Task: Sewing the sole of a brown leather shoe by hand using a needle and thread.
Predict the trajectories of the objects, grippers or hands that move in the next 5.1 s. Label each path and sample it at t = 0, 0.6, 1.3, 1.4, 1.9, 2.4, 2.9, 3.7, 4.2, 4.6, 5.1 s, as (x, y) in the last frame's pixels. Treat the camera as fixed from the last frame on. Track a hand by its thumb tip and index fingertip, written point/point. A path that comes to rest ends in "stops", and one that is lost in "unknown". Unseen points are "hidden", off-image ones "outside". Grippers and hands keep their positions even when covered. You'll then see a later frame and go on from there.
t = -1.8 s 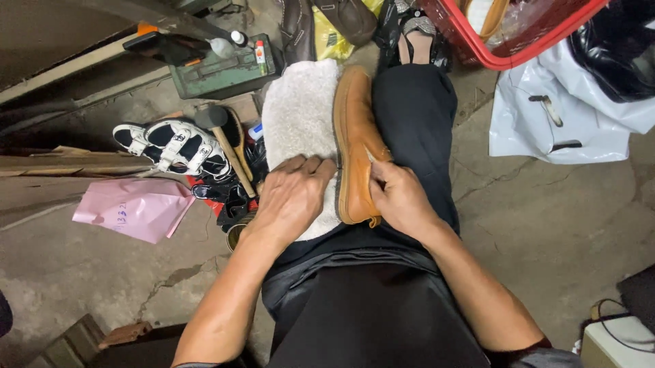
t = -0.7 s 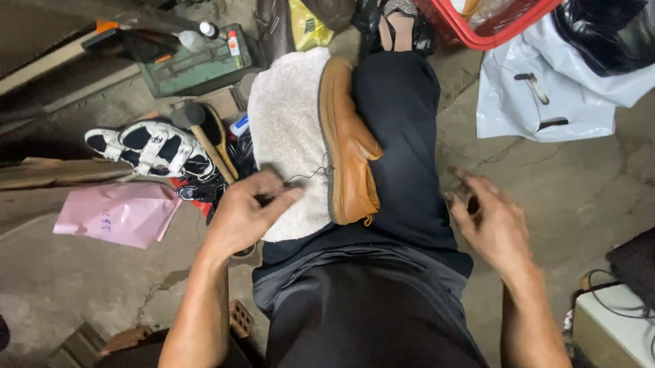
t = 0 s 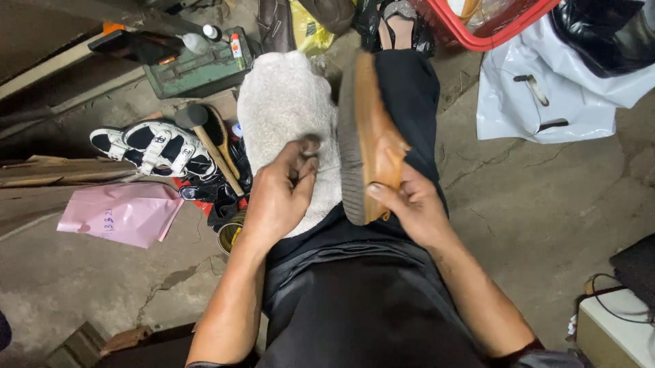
tan leather shoe: (370, 138) (381, 135) (375, 137) (382, 135) (383, 134) (369, 135) (343, 137) (336, 136) (346, 136) (355, 135) (365, 130)
stitching awl needle: (303, 167) (339, 175) (335, 163) (342, 164) (336, 167) (327, 173) (275, 189) (297, 226) (284, 220) (311, 209) (314, 217)
dark sewing thread: (325, 170) (347, 171) (353, 161) (361, 161) (363, 160) (346, 161) (312, 181) (295, 181) (306, 179) (320, 171) (309, 147)
left hand: (311, 166)/(316, 146) (352, 170)/(358, 162) (335, 165)/(342, 150) (346, 167)/(347, 151) (350, 164)/(351, 158) (339, 172)/(341, 170) (290, 185)/(293, 177) (307, 207)/(304, 227) (316, 210)/(307, 229) (319, 197)/(306, 174) (328, 202)/(325, 212)
right hand: (373, 187)/(373, 171) (377, 188)/(379, 162) (377, 189)/(378, 167) (383, 185)/(384, 163) (383, 184)/(384, 158) (369, 192)/(370, 170) (342, 189)/(345, 170) (332, 187)/(338, 179) (336, 186)/(341, 175) (342, 187)/(347, 170) (350, 181)/(359, 160)

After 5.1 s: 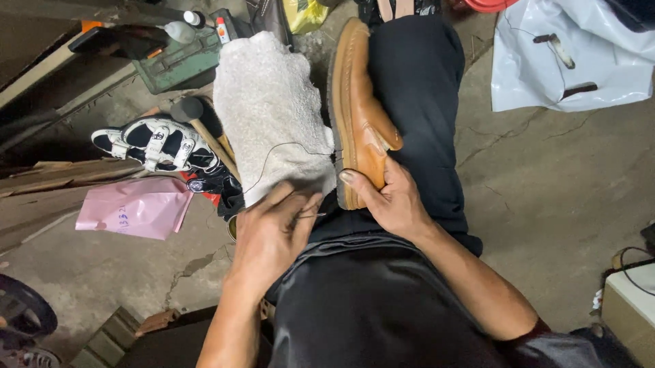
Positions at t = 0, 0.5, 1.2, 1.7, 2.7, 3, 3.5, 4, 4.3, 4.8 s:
tan leather shoe: (359, 116) (367, 116) (342, 121) (342, 121) (342, 121) (340, 121) (339, 120) (334, 119) (339, 117) (324, 129)
stitching awl needle: (305, 216) (323, 182) (77, 302) (216, 192) (281, 185) (268, 208) (300, 181) (307, 176) (322, 167) (280, 171)
dark sewing thread: (292, 144) (262, 167) (294, 164) (279, 166) (293, 157) stops
left hand: (319, 199)/(318, 209) (328, 162)/(333, 150) (25, 302)/(30, 310) (229, 175)/(220, 157) (304, 174)/(300, 144) (283, 207)/(287, 181) (295, 194)/(311, 183) (293, 206)/(309, 203) (320, 177)/(326, 180) (273, 177)/(281, 170)
right hand: (345, 174)/(354, 150) (352, 167)/(357, 146) (393, 174)/(407, 185) (388, 168)/(383, 151) (409, 180)/(404, 164) (350, 174)/(362, 162) (330, 176)/(332, 166) (331, 179)/(333, 170) (340, 176)/(339, 166) (446, 146)/(448, 139)

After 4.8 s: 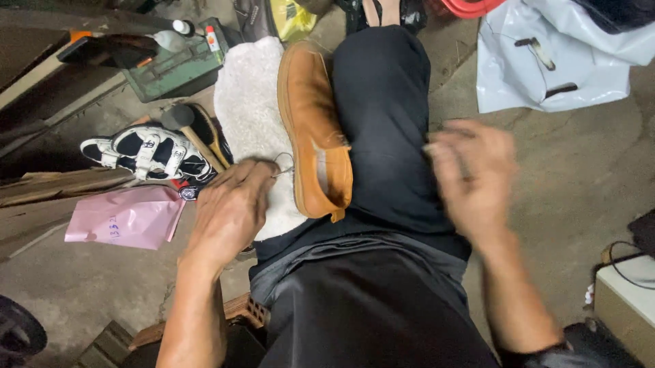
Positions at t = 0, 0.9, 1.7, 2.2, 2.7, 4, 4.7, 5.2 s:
tan leather shoe: (315, 133) (324, 129) (316, 135) (330, 139) (328, 138) (329, 143) stops
stitching awl needle: (272, 175) (298, 169) (281, 184) (298, 182) (308, 197) (295, 198) (303, 192) (282, 200)
dark sewing thread: (286, 162) (296, 164) (279, 171) (298, 170) (290, 169) (250, 188) (267, 183) (270, 180)
left hand: (266, 181)/(274, 174) (294, 173)/(291, 181) (299, 190)/(263, 190) (313, 187)/(280, 180) (311, 185)/(314, 184) (300, 193)/(305, 160) (314, 194)/(305, 193) (284, 216)/(295, 193)
right hand: (435, 147)/(437, 140) (342, 170)/(336, 166) (345, 182)/(327, 183) (352, 194)/(342, 201) (355, 188)/(339, 185) (363, 201)/(369, 186) (506, 162)/(502, 176) (337, 203)/(345, 187)

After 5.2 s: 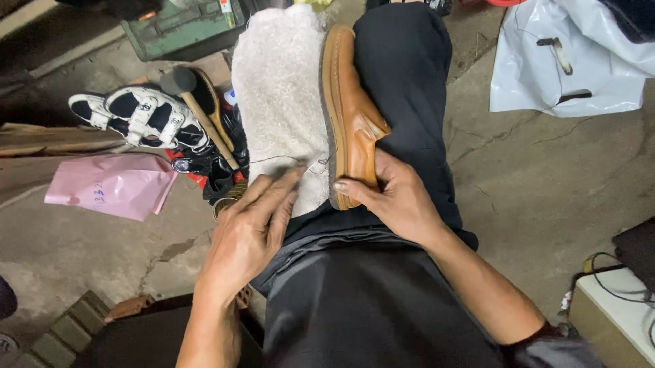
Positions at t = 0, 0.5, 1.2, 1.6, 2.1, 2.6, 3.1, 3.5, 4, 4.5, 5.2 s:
stitching awl needle: (297, 174) (311, 169) (320, 167) (304, 163) (299, 158) (312, 158) (312, 160) (222, 191) (243, 177) (305, 171) (317, 182)
dark sewing thread: (287, 157) (287, 157) (287, 157) (407, 144) (307, 161) (316, 161) (318, 157) (286, 164) (306, 162) (325, 157) (263, 155)
left hand: (298, 191)/(311, 168) (297, 193)/(318, 178) (285, 186)/(329, 161) (300, 174)/(310, 160) (295, 168)/(305, 170) (309, 163)/(303, 171) (318, 163)/(310, 168) (259, 202)/(210, 211) (281, 170)/(277, 172) (318, 166)/(327, 167) (335, 179)/(334, 183)
right hand: (348, 185)/(357, 170) (342, 179)/(341, 169) (338, 179)/(346, 179) (466, 144)/(458, 159) (393, 177)/(393, 172) (359, 157)/(351, 156) (365, 165)/(357, 144) (369, 170)/(353, 165) (412, 179)/(412, 157) (349, 185)/(356, 165) (354, 177)/(358, 155)

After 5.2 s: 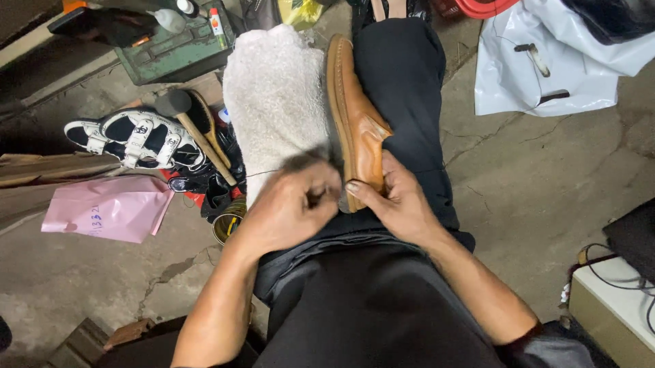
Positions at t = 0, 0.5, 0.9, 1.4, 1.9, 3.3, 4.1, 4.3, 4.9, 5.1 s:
tan leather shoe: (356, 124) (337, 120) (370, 125) (340, 105) (350, 111) (345, 107) (341, 105) (337, 106) (337, 102) (336, 122)
stitching awl needle: (318, 194) (279, 222) (329, 216) (184, 232) (39, 324) (277, 199) (313, 170) (313, 172) (322, 164) (302, 176)
dark sewing thread: (266, 172) (287, 170) (295, 170) (292, 150) (288, 172) (303, 152) (303, 152) (303, 152) (382, 162) (412, 166)
left hand: (336, 190)/(335, 194) (297, 205)/(281, 235) (315, 188)/(318, 175) (185, 223)/(187, 228) outside (289, 201)/(289, 171) (287, 195)/(322, 174) (289, 203)/(310, 196) (312, 180)/(329, 166) (302, 185)/(301, 178)
right hand: (353, 187)/(355, 165) (331, 189)/(352, 189) (368, 189)/(366, 180) (344, 162)/(357, 162) (496, 137)/(500, 152) (341, 181)/(350, 147) (329, 181)/(335, 160) (330, 183)/(337, 166) (333, 184)/(337, 168) (461, 153)/(459, 148)

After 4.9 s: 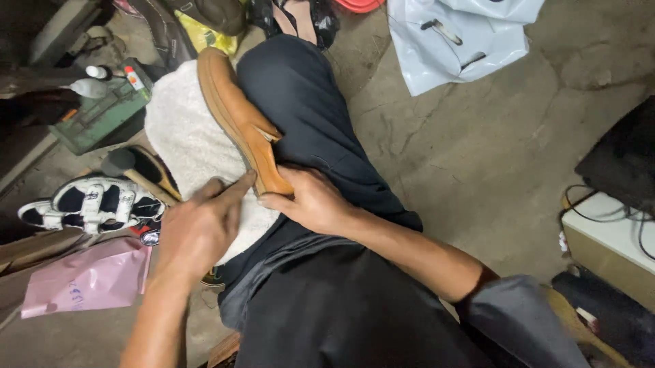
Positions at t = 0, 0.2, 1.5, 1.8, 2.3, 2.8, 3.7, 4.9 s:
tan leather shoe: (244, 123) (241, 141) (239, 132) (241, 138) (255, 131) (245, 130) (247, 131) (264, 129)
stitching awl needle: (244, 183) (224, 200) (230, 181) (223, 192) (201, 215) (234, 224) (229, 223) (263, 210)
dark sewing thread: (276, 167) (307, 163) (210, 185) (207, 190) (207, 198) (210, 181) (200, 200) (178, 220)
left hand: (237, 201)/(253, 183) (224, 208)/(225, 202) (230, 183)/(228, 192) (234, 195)/(220, 201) (235, 218)/(200, 224) (250, 216)/(245, 204) (245, 209)/(256, 212) (248, 203)/(244, 194)
right hand: (261, 199)/(265, 183) (371, 137)/(370, 133) (260, 179)/(246, 168) (283, 176)/(263, 156) (303, 158)/(295, 160) (272, 200)/(280, 163) (269, 194)/(279, 169) (435, 106)/(431, 126)

